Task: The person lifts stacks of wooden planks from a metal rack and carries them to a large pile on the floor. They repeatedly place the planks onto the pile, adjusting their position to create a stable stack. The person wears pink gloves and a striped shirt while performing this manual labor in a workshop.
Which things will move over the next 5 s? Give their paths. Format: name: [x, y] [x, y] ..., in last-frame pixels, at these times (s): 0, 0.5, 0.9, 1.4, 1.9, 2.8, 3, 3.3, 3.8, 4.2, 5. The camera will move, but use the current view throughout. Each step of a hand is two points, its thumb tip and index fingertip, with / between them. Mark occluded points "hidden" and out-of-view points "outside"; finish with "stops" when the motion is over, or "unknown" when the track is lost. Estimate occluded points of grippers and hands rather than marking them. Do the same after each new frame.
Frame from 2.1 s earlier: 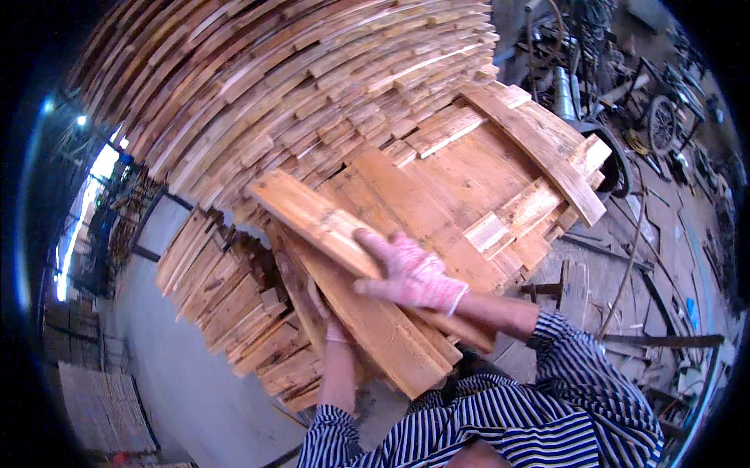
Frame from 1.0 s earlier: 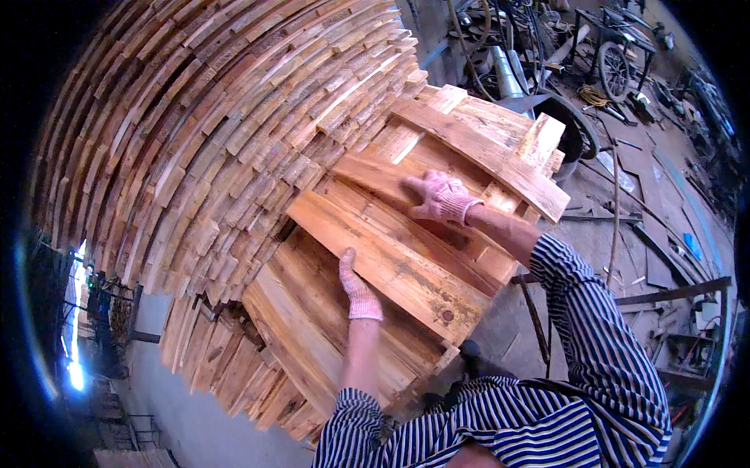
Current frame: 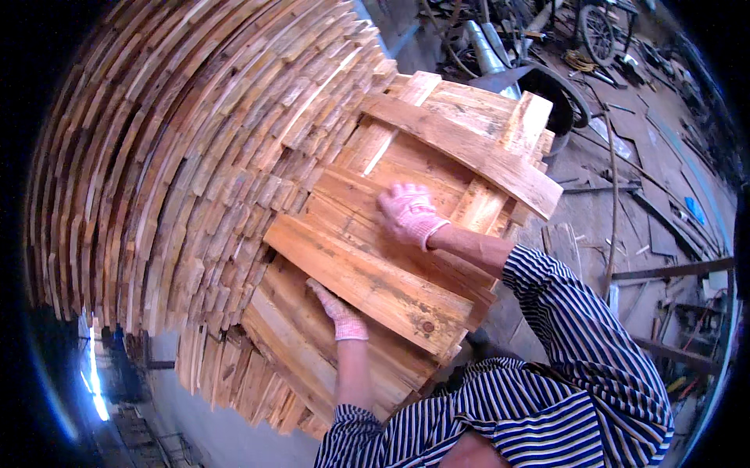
bundle of wooden planks: [367, 284] [388, 249] [389, 244] [401, 224] [422, 220] hidden hidden hidden hidden hidden hidden
long pale wooden plank: [466, 150] [466, 150] [462, 139] [400, 207] [430, 166] hidden hidden hidden hidden hidden hidden
orange-brown wooden plank: [410, 222] [421, 177] [422, 181] [422, 181] hidden hidden hidden hidden hidden hidden hidden
small bundle of knotty planks: hidden hidden hidden hidden hidden hidden hidden hidden [247, 400] [255, 388] [266, 388]
left hand: [306, 281]/[327, 259] [333, 237]/[356, 221] [331, 239]/[353, 222] [339, 206]/[364, 180] [434, 254]/[434, 191] [293, 390]/[278, 394] [344, 444]/[347, 446] [345, 438]/[351, 438] [324, 427]/[319, 423] [284, 396]/[292, 392] [268, 393]/[275, 378]
right hand: [376, 222]/[382, 197] [411, 199]/[409, 173] [436, 154]/[441, 130] [387, 233]/[385, 187] [424, 165]/[420, 151] [317, 242]/[292, 234] [304, 257]/[285, 242] [276, 363]/[251, 353] [265, 377]/[250, 371] [264, 376]/[249, 370] [279, 388]/[262, 373]

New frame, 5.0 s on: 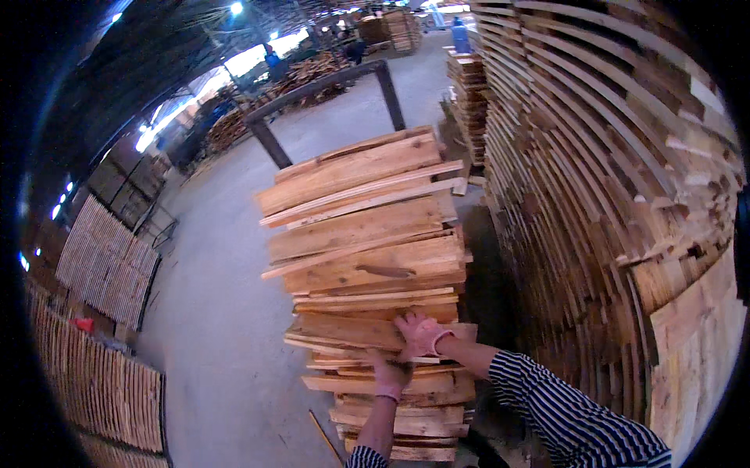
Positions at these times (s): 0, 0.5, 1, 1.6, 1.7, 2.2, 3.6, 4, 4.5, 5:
small bundle of knotty planks: [377, 337] [377, 378] [371, 427] outside outside hidden hidden hidden hidden hidden
left hand: [374, 346]/[399, 335] [365, 380]/[385, 371] [336, 430]/[362, 411] outside/[386, 419] outside/[485, 405] unknown
right hand: [405, 359]/[399, 317] [399, 390]/[404, 356] [381, 433]/[379, 424] outside/[505, 440] outside/[606, 411] unknown

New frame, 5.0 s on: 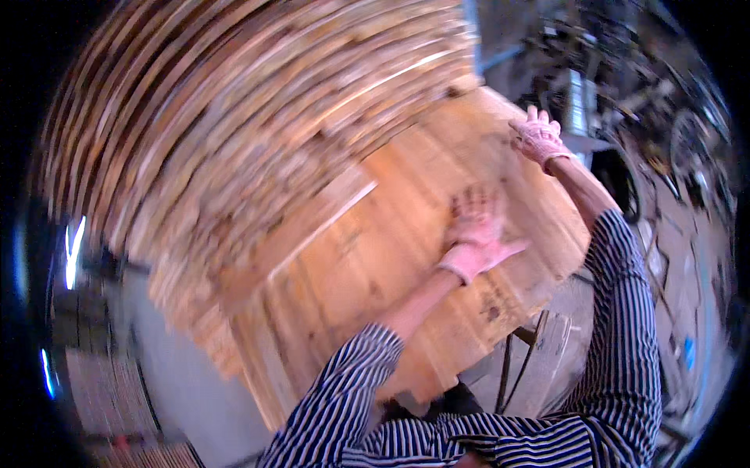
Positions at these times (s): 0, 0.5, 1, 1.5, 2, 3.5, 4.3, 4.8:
long orange wooden plank: hidden hidden [235, 361] [250, 351] [253, 357] [165, 263] [324, 337] [304, 355]
light wooden plank: hidden hidden hidden hidden hidden [199, 253] [522, 251] [537, 242]
left hand: [533, 244]/[501, 202] [354, 361]/[342, 324] [259, 399]/[263, 401] [256, 335]/[264, 337] [262, 351]/[265, 351] [201, 312]/[197, 289] [317, 372]/[289, 325] [325, 371]/[295, 327]
right hand: [510, 143]/[511, 125] [287, 267]/[271, 244] [284, 258]/[267, 240] [256, 299]/[250, 275] [263, 293]/[251, 273] [175, 345]/[183, 240] [535, 286]/[492, 258] [515, 285]/[471, 255]

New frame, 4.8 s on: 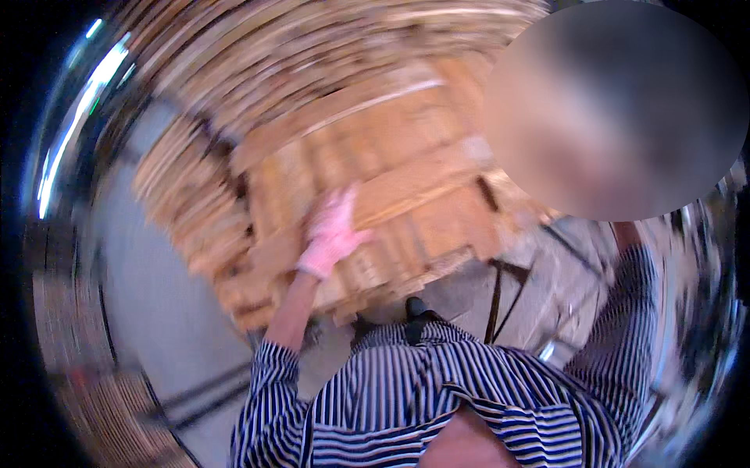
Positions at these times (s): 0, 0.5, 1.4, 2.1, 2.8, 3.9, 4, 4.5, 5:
long orange wooden plank: [357, 213] [386, 216] stops
light wooden plank: [556, 174] [554, 171] hidden hidden hidden [563, 157] stops
small bundle of pale planks: hidden [192, 276] [214, 242] [193, 259] [189, 243] [240, 172] [247, 167] [310, 130] [450, 119]
whitish wooden plank: hidden hidden hidden hidden [183, 237] [495, 91] [503, 88] [497, 75] [497, 75]
left hand: [368, 240]/[346, 187] [333, 238]/[292, 203] [242, 222]/[251, 229] [215, 266]/[229, 258] [179, 263]/[198, 240] [237, 178]/[245, 188] [252, 170]/[256, 182] [294, 124]/[303, 143] [445, 90]/[474, 103]
right hand: [551, 182]/[521, 150] [582, 183]/[551, 148] [333, 190]/[296, 167] [207, 246]/[219, 243] [194, 258]/[203, 243] [498, 77]/[504, 75] [503, 73]/[507, 72] [472, 74]/[484, 55] [477, 119]/[476, 112]

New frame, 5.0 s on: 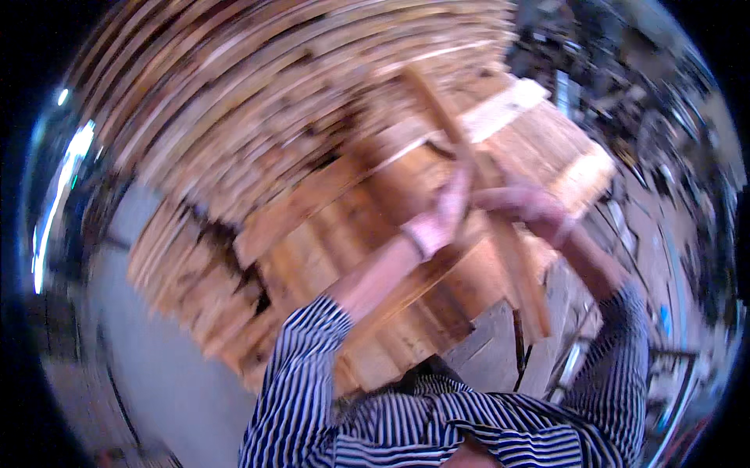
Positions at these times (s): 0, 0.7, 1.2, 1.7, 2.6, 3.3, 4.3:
small bundle of pale planks: [483, 199] hidden hidden hidden hidden hidden [561, 161]
thick bundle of wooden planks: hidden [254, 351] [254, 351] [269, 358] [284, 372] [286, 374] [125, 284]
left hand: [463, 157]/[485, 160] [253, 371]/[256, 370] [269, 360]/[283, 358] [270, 359]/[280, 348] [296, 373]/[296, 375] [291, 386]/[301, 376] [143, 320]/[147, 296]
right hand: [490, 177]/[481, 163] [380, 180]/[346, 147] [268, 318]/[259, 302] [297, 342]/[290, 336] [303, 359]/[308, 346] [311, 379]/[305, 372] [152, 336]/[135, 260]

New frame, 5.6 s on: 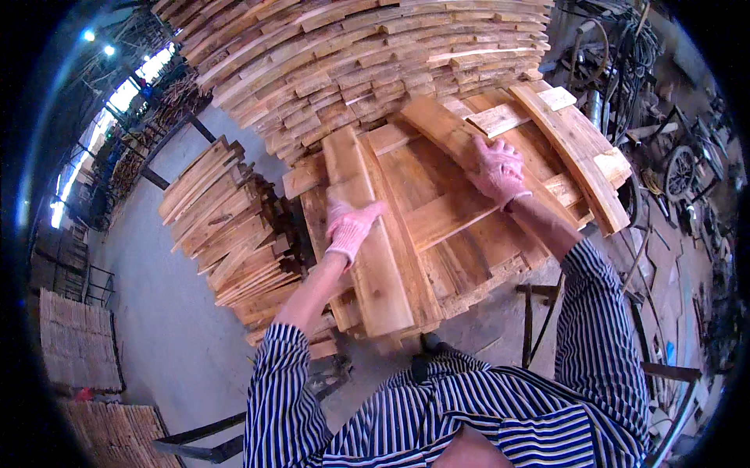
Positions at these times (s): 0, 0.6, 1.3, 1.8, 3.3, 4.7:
thick bundle of wooden planks: [369, 234] [350, 235] [357, 225] [364, 217] [384, 189] hidden
left hand: [380, 208]/[327, 197] [317, 215]/[294, 204] [381, 332]/[374, 263] [308, 229]/[301, 230] [329, 234]/[321, 232] [328, 404]/[342, 397]
right hand: [470, 175]/[478, 139] [372, 192]/[379, 177] [398, 179]/[416, 163] [547, 146]/[552, 133] [449, 139]/[454, 122] [324, 348]/[310, 330]

